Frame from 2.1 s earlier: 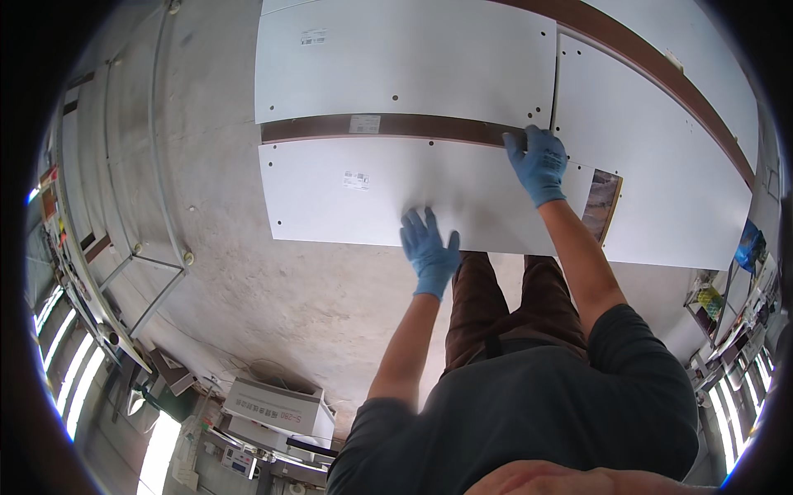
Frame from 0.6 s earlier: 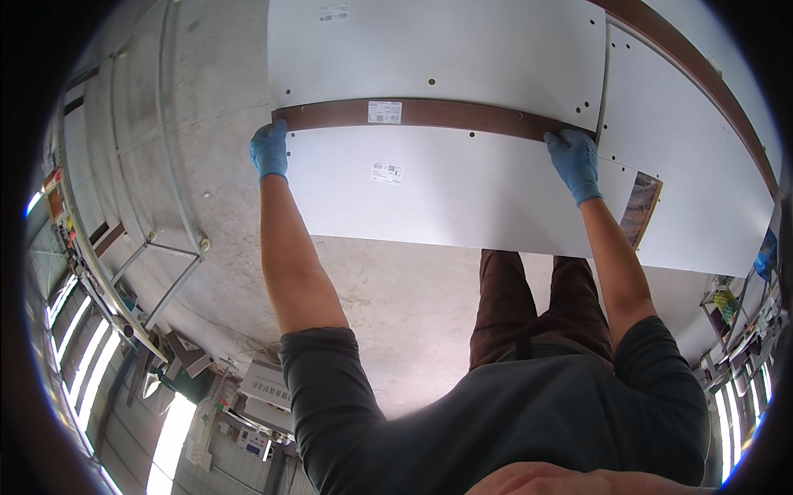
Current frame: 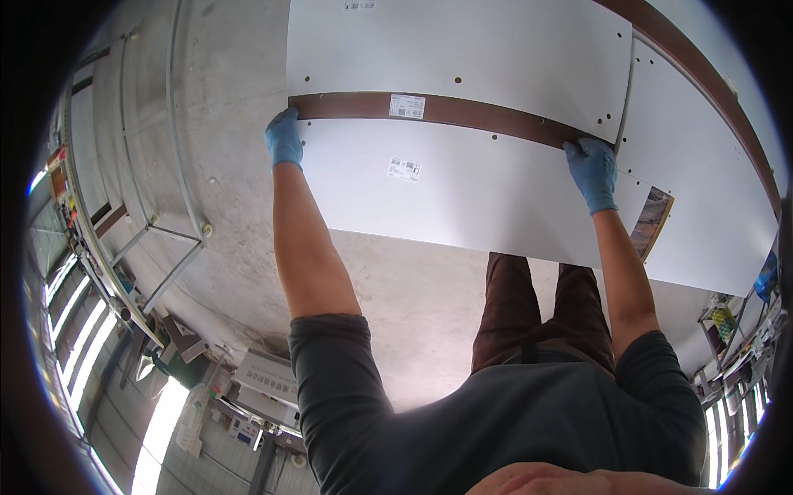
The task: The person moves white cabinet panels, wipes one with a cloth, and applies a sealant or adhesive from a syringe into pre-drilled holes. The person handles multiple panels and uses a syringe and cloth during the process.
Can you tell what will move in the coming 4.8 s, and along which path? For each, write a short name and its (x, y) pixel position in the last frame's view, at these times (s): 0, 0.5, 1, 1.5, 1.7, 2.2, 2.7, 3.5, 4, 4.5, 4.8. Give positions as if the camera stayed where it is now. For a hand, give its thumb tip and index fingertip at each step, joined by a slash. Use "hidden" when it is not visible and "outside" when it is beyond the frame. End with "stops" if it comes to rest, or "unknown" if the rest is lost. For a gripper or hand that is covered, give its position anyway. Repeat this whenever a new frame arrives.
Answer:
short brown wooden strip with label: (440, 110) (444, 111) (443, 111) (434, 108) (433, 110) (436, 114) (438, 111) (433, 94) stops
left hand: (293, 109)/(294, 109) (290, 107)/(294, 111) (293, 124)/(293, 123) (285, 113)/(289, 108) (283, 98)/(284, 96) (292, 93)/(291, 89) (289, 91)/(288, 97) (462, 285)/(445, 285) (495, 296)/(492, 295) (496, 290)/(485, 287) (555, 293)/(543, 282)
right hand: (566, 143)/(579, 154) (566, 143)/(578, 151) (569, 186)/(584, 161) (570, 185)/(584, 160) (569, 186)/(584, 161) (567, 190)/(582, 165) (567, 189)/(583, 162) (586, 230)/(596, 205) (628, 305)/(637, 291) (592, 344)/(598, 335) (589, 359)/(590, 354)

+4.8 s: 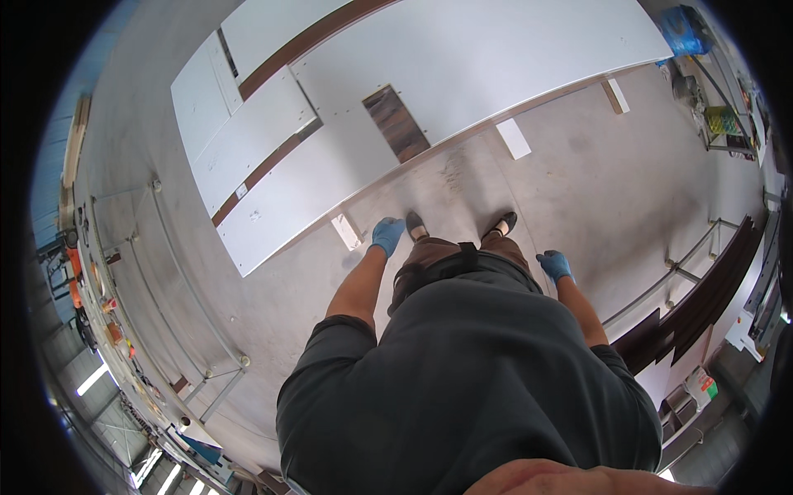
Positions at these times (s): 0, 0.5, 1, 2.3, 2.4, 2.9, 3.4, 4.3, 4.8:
left hand: (403, 221)/(397, 224) (471, 209)/(464, 212) (570, 104)/(556, 105) (680, 57)/(677, 59) (683, 48)/(680, 50) (652, 22)/(649, 23) outside outside unknown
right hand: (537, 257)/(545, 255) (612, 251)/(613, 252) (645, 233)/(640, 239) (719, 130)/(716, 135) (716, 126)/(714, 132) (705, 54)/(705, 58) unknown

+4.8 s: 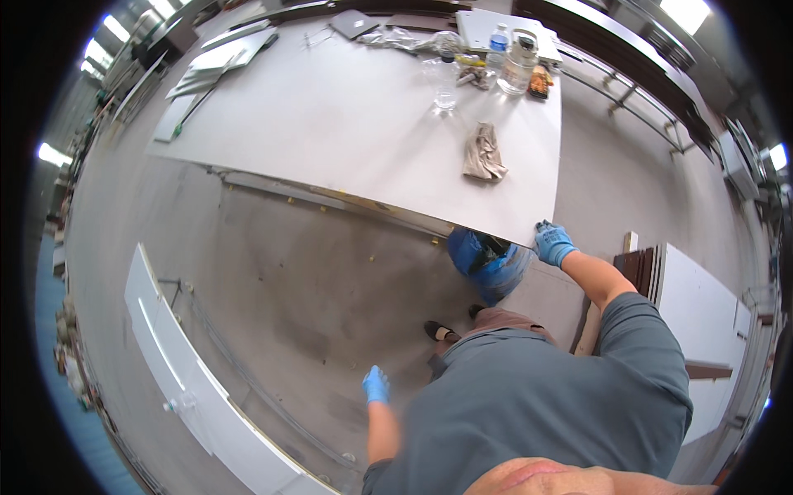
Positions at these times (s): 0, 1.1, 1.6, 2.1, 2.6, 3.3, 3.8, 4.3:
left hand: (373, 364)/(377, 366) (290, 305)/(292, 309) (245, 299)/(247, 303) (206, 223)/(210, 228) (194, 233)/(196, 237) (175, 236)/(181, 241) (177, 239)/(183, 243) (179, 281)/(186, 283)
right hand: (535, 246)/(540, 230) (354, 211)/(366, 207) (314, 183)/(329, 181) (332, 194)/(348, 195) (213, 139)/(224, 139) (220, 137)/(230, 133) (228, 138)/(239, 131) (164, 200)/(172, 192)

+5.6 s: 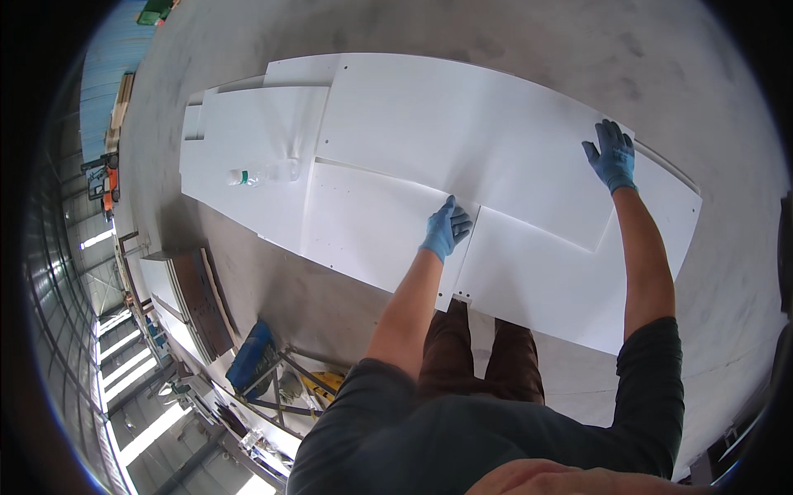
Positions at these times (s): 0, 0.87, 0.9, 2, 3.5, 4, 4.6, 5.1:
long rectangular white panel: (468, 139) (459, 133) (458, 134) (541, 410) outside outside outside outside
left hand: (452, 193)/(460, 211) (457, 193)/(463, 210) (457, 193)/(464, 210) (460, 338)/(472, 312) (543, 487)/(545, 480) (529, 493)/(530, 489) (529, 490)/(528, 485) (536, 491)/(535, 487)
right hand: (588, 142)/(599, 125) (573, 106)/(597, 116) (575, 109)/(600, 119) (590, 446)/(587, 448) outside outside (430, 493)/(425, 494) (451, 483)/(444, 486)

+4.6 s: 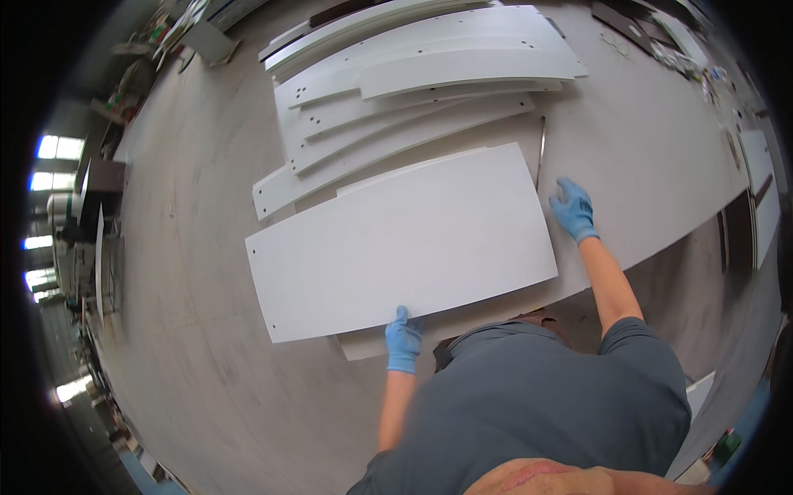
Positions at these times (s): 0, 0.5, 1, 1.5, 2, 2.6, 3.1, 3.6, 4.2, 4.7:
long rectangular white panel: (403, 245) (414, 246) (420, 237) (424, 235) (433, 228) (447, 236) (499, 206) stops
green tape measure: hidden hidden (570, 191) (552, 121) (551, 100) stops
left hand: (400, 306)/(403, 302) (387, 309)/(392, 306) (397, 304)/(400, 302) (399, 305)/(405, 303) (401, 306)/(408, 309) (414, 290)/(423, 305) (507, 291)/(500, 305) (565, 362)/(563, 362) (609, 350)/(601, 352) (573, 395)/(568, 392)
right hand: (552, 196)/(557, 179) (532, 258)/(532, 220) (571, 201)/(562, 175) (559, 132)/(557, 117) (512, 179)/(525, 156) (539, 197)/(554, 184) (546, 348)/(549, 347) (528, 421)/(523, 420) (535, 428)/(526, 426) (501, 450)/(492, 447)

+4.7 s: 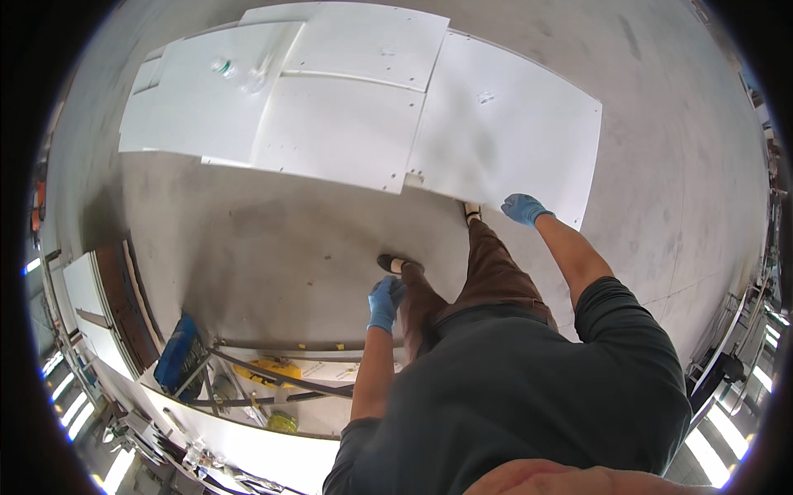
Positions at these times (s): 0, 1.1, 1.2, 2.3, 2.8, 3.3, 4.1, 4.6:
wide white panel with notched corner: (508, 130) (499, 127) (502, 129) (512, 164) (580, 147) (399, 178) (181, 382) (227, 422)
left hand: (387, 276)/(393, 277) (440, 189)/(442, 192) (444, 192)/(447, 196) (437, 231)/(454, 226) (490, 177)/(504, 185) (339, 298)/(363, 274) (261, 407)/(249, 389) (282, 417)/(272, 403)
right hand: (502, 207)/(507, 206) (528, 73)/(539, 72) (529, 72)/(540, 74) (549, 93)/(557, 107) (650, 62)/(659, 82) outside (123, 370)/(117, 350) (220, 452)/(214, 443)

